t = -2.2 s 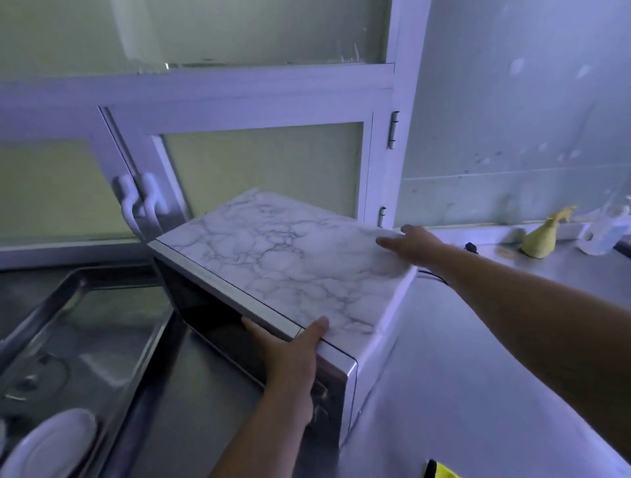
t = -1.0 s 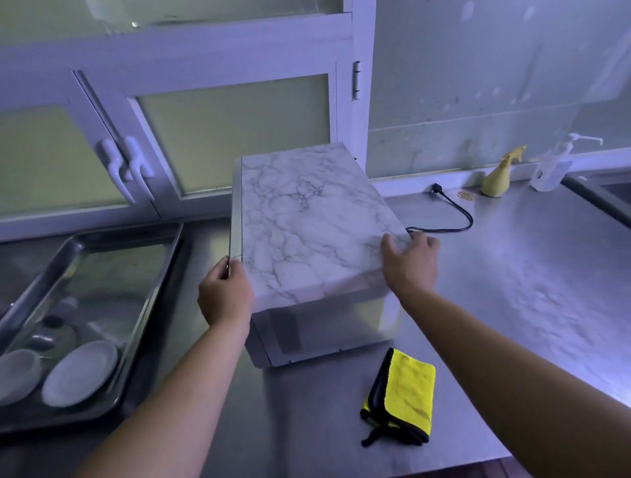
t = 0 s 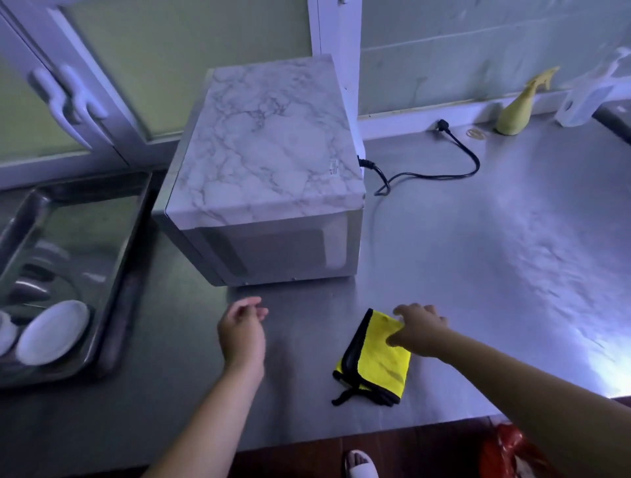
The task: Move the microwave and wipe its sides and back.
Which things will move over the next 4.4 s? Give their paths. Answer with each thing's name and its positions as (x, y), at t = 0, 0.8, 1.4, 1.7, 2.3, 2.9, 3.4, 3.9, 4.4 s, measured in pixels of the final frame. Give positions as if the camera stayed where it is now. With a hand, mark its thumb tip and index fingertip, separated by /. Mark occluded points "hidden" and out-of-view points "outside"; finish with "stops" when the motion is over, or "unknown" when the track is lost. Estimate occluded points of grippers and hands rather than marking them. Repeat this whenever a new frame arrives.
marble-topped microwave: (271, 172) (271, 172) (271, 172) (271, 172) (270, 159) (282, 170) (282, 172) (282, 167) (280, 167)
yellow cloth with black trim: (375, 359) (318, 323) (298, 301) (364, 280) (370, 187) (369, 253) (394, 227) (347, 218) (357, 268)
left hand: (251, 309)/(261, 301) (300, 318)/(307, 297) (302, 271)/(298, 262) (298, 216)/(315, 169) (297, 214)/(322, 158) (284, 163)/(299, 142) (272, 151)/(270, 134) (255, 162)/(268, 139) (258, 161)/(267, 139)
right hand: (387, 337)/(396, 315) (322, 324)/(308, 298) (276, 290)/(304, 253) (366, 257)/(386, 246) (347, 179)/(391, 170) (375, 233)/(373, 240) (377, 214)/(409, 200) (326, 206)/(364, 206) (369, 247)/(367, 246)

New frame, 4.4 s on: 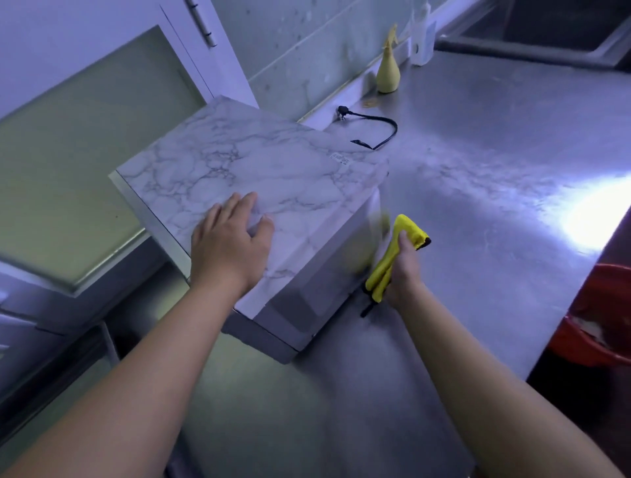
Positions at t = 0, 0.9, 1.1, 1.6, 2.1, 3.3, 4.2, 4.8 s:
marble-topped microwave: (261, 217) (264, 219) (262, 219) (253, 216) (255, 220) (263, 227) (254, 214) (232, 234)
yellow cloth with black trim: (394, 256) (375, 264) (381, 264) (311, 264) (363, 292) (308, 340) (342, 304) (348, 387)
right hand: (399, 229)/(390, 231) (367, 251)/(365, 253) (385, 242)/(366, 242) (280, 275)/(319, 243) (365, 269)/(351, 268) (296, 322)/(305, 321) (349, 289)/(327, 282) (367, 356)/(340, 355)

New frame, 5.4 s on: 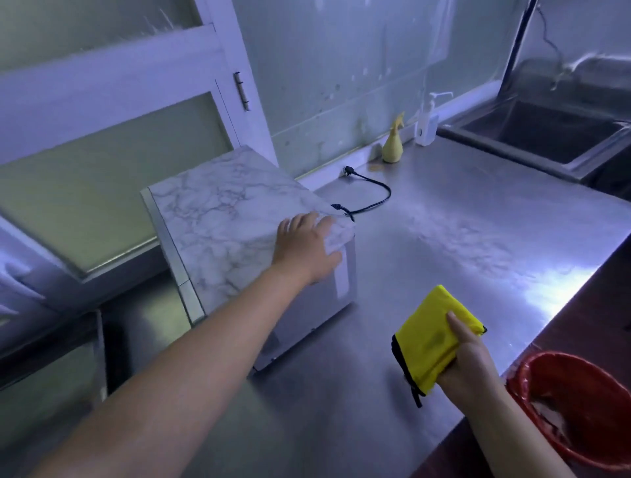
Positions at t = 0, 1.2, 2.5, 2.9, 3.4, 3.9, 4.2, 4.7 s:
marble-topped microwave: (251, 246) (295, 243) (262, 273) (240, 262) (238, 265) (217, 274) (224, 262) (230, 258)
yellow cloth with black trim: (432, 337) (423, 299) (359, 172) (350, 191) (378, 253) (337, 216) (346, 229) (364, 269)
left hand: (336, 249)/(332, 219) (344, 299)/(339, 305) (190, 365)/(164, 356) (108, 334)/(100, 331) (209, 265)/(198, 250) (275, 221)/(262, 207) stops
right hand: (445, 313)/(428, 314) (422, 276)/(416, 276) (351, 177)/(348, 171) (345, 196)/(342, 188) (376, 232)/(373, 243) (323, 238)/(333, 205) (328, 242)/(346, 220) (361, 264)/(356, 267)

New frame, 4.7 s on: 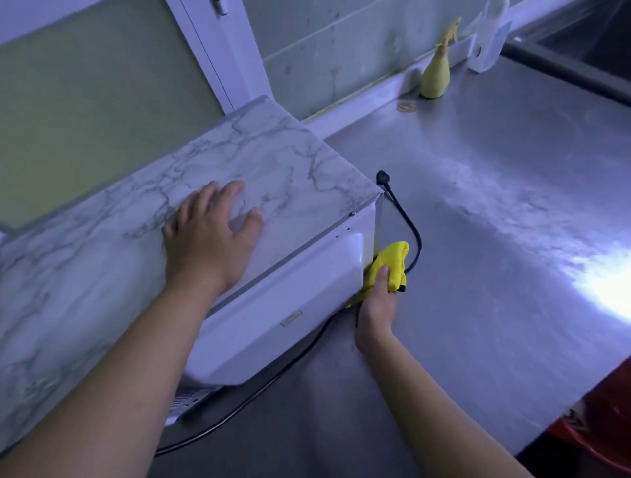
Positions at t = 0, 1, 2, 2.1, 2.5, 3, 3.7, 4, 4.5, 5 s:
marble-topped microwave: (187, 271) (171, 282) (191, 278) (195, 279) (184, 276) (179, 277) (181, 284) (184, 283) (171, 287) (160, 288)
yellow cloth with black trim: (385, 269) (343, 263) (379, 270) (363, 295) (312, 373) (278, 308) (387, 317) (368, 287) (283, 396) (320, 284)
left hand: (255, 211)/(237, 183) (255, 206)/(240, 184) (254, 207)/(240, 181) (255, 207)/(240, 181) (255, 208)/(240, 182) (195, 272)/(197, 234) (185, 277)/(189, 238) stops
right hand: (381, 263)/(373, 263) (319, 270)/(346, 242) (380, 259)/(366, 259) (374, 280)/(354, 280) (329, 340)/(311, 342) (242, 338)/(269, 278) (389, 300)/(389, 287) (373, 269)/(364, 265) (315, 364)/(290, 368) (289, 276)/(338, 262)

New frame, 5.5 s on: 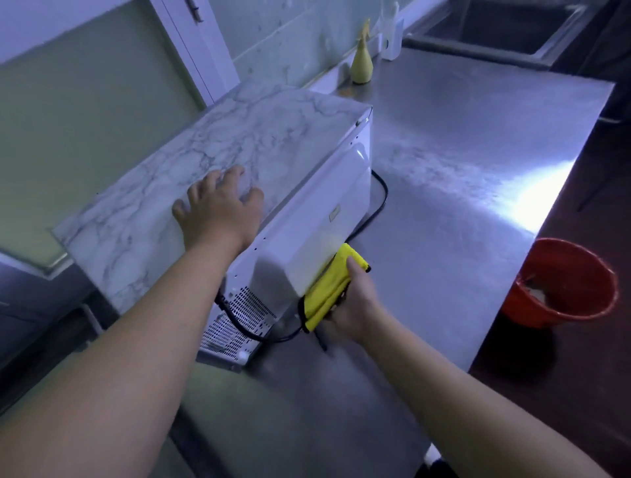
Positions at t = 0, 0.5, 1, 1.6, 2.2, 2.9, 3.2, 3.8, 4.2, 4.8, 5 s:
marble-topped microwave: (232, 219) (236, 212) (241, 208) (241, 207) (253, 200) (254, 196) (256, 195) (253, 200) (250, 201) (242, 205) (244, 206)
yellow cloth with black trim: (331, 286) (285, 255) (291, 319) (359, 234) (296, 329) (249, 284) (261, 317) (373, 383) (411, 365) (436, 381) (312, 465)
black power cord: (294, 334) (294, 334) (294, 334) (294, 334) (351, 296) (291, 346) (291, 346) (314, 447) (360, 429) (360, 435) (360, 435)
left hand: (250, 189)/(238, 169) (250, 188)/(239, 167) (251, 187)/(241, 168) (250, 188)/(241, 169) (247, 189)/(242, 173) (201, 241)/(200, 214) stops
right hand: (343, 254)/(324, 271) (264, 293)/(273, 238) (290, 347)/(280, 314) (376, 211)/(348, 223) (331, 305)/(295, 314) (235, 329)/(236, 271) (246, 335)/(251, 317) (388, 379)/(380, 369) (436, 364)/(434, 357) (453, 361)/(450, 360) (314, 433)/(314, 414)

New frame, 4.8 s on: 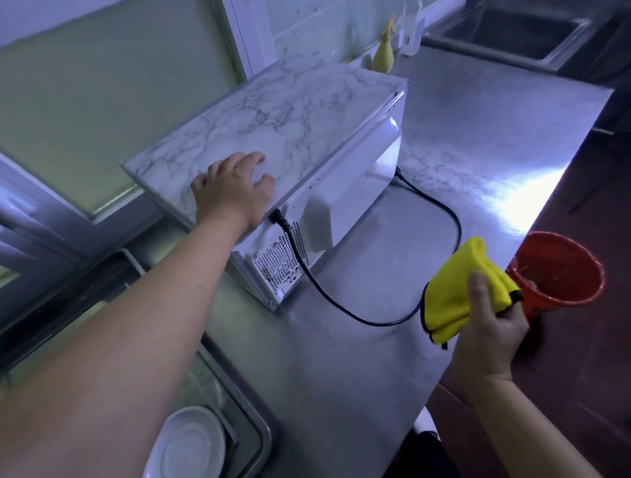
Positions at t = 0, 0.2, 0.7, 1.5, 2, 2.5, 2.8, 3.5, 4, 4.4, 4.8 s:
marble-topped microwave: (276, 169) (277, 170) (282, 169) (290, 161) (289, 160) (289, 162) (281, 169) (296, 165) stops
yellow cloth with black trim: (465, 291) (359, 354) (334, 236) (289, 305) (307, 266) (288, 336) (369, 321) (510, 191) (519, 179) (534, 160) (534, 160)
black power cord: (409, 315) (409, 315) (402, 220) (411, 247) (411, 247) (411, 247) (411, 247) (411, 247) (410, 241) (427, 218) (417, 204)
left hand: (264, 174)/(262, 157) (264, 172)/(262, 156) (263, 172)/(261, 155) (264, 174)/(262, 158) (264, 174)/(262, 160) (263, 174)/(262, 157) (266, 175)/(262, 158) (413, 206)/(428, 199) (419, 236)/(415, 232) (438, 214)/(444, 203) (451, 189)/(447, 175)
right hand: (481, 273)/(478, 274) (365, 326)/(358, 322) (337, 227)/(336, 221) (289, 302)/(281, 288) (303, 264)/(298, 266) (298, 310)/(292, 309) (380, 286)/(372, 287) (503, 177)/(504, 172) (515, 163)/(521, 148) (465, 156)/(456, 168) (451, 162)/(442, 164)

